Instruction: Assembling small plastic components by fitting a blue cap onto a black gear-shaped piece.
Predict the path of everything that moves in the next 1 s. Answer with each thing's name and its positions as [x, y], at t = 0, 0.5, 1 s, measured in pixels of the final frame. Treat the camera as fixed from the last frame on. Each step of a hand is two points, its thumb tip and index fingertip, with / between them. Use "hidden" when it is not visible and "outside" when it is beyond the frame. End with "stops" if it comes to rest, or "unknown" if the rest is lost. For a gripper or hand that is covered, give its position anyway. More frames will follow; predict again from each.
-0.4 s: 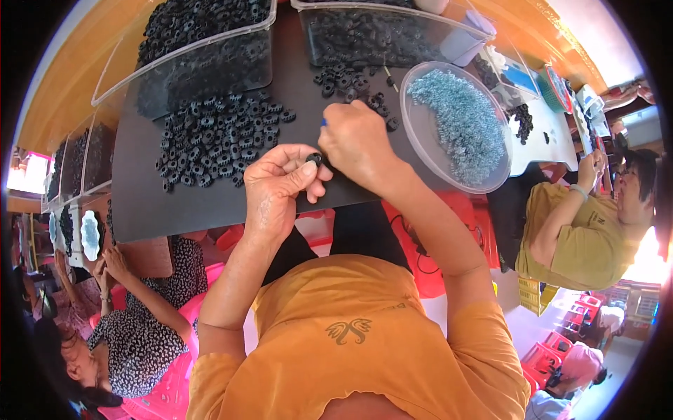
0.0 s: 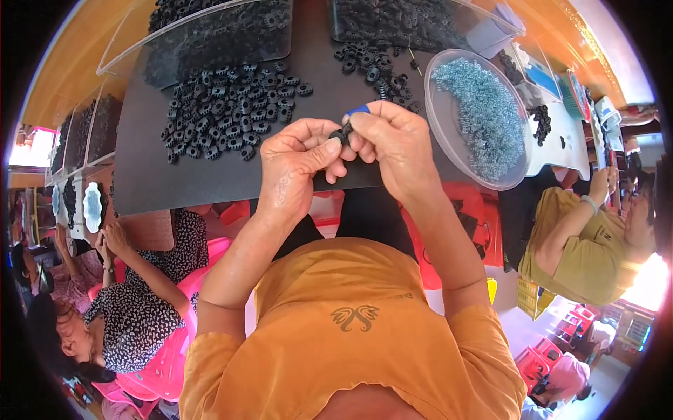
right hand: [356, 117]/[354, 126] [354, 131]/[352, 131] [353, 143]/[356, 137]

